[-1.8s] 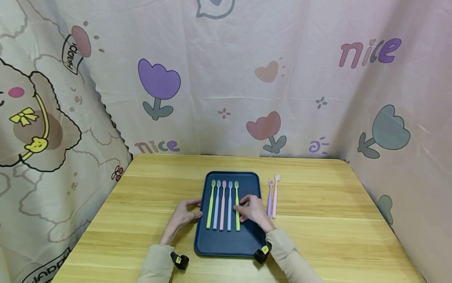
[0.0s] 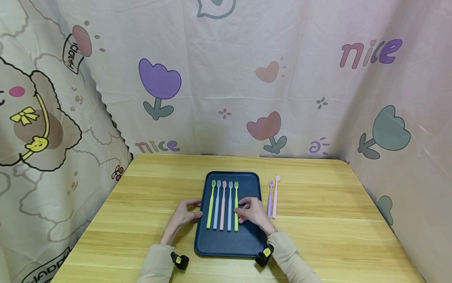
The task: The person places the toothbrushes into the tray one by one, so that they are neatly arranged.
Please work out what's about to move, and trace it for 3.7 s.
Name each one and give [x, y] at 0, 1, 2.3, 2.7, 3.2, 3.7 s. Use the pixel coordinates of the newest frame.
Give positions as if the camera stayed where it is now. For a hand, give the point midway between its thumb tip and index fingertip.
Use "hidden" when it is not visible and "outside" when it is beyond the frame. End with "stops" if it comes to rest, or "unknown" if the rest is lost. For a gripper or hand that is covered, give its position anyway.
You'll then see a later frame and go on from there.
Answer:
pink toothbrush: [275, 197] [275, 197] [275, 197] [276, 197] [278, 199] [279, 205]
right hand: [231, 209] [232, 208] [274, 198] [273, 198] [274, 202] [276, 208]

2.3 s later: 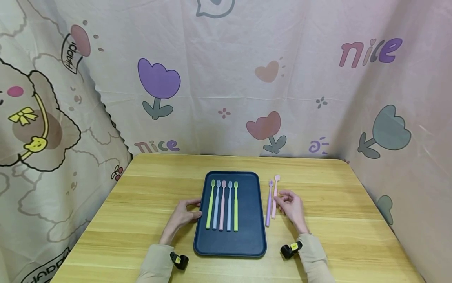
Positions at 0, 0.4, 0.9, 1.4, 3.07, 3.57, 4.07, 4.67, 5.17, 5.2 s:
pink toothbrush: [275, 197] [275, 197] [277, 199] [279, 205] [278, 205] [279, 205] [280, 204] [281, 202] stops
right hand: [273, 198] [273, 198] [274, 202] [275, 208] [274, 209] [276, 209] [277, 209] [277, 207] stops

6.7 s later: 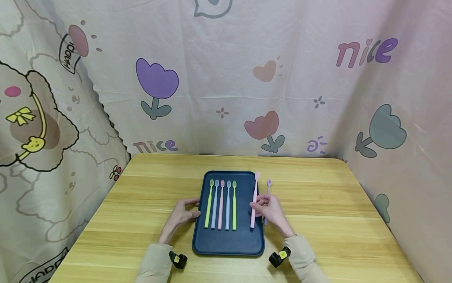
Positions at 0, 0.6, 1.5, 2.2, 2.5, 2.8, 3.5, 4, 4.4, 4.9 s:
pink toothbrush: [255, 200] [249, 200] [244, 203] stops
right hand: [249, 205] [243, 205] [239, 209] stops

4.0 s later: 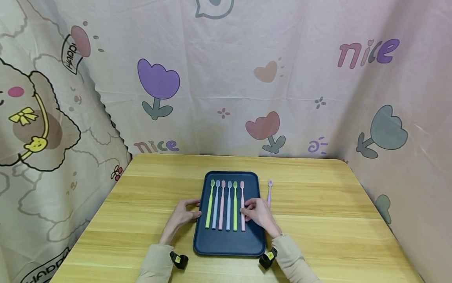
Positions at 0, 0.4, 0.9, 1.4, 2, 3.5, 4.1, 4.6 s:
right hand: [238, 209] [238, 210] [238, 210] [259, 199] [266, 202] stops

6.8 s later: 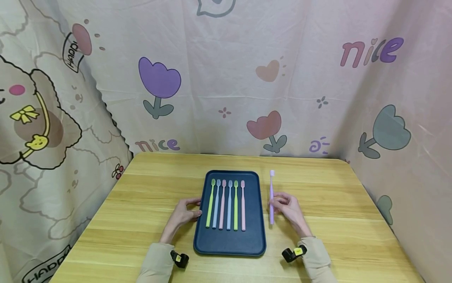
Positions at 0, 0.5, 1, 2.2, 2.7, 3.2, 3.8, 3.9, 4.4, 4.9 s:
purple toothbrush: [272, 197] [266, 198] [260, 201] [253, 203] stops
right hand: [267, 201] [262, 202] [255, 205] [248, 206] [248, 207] [248, 208] stops

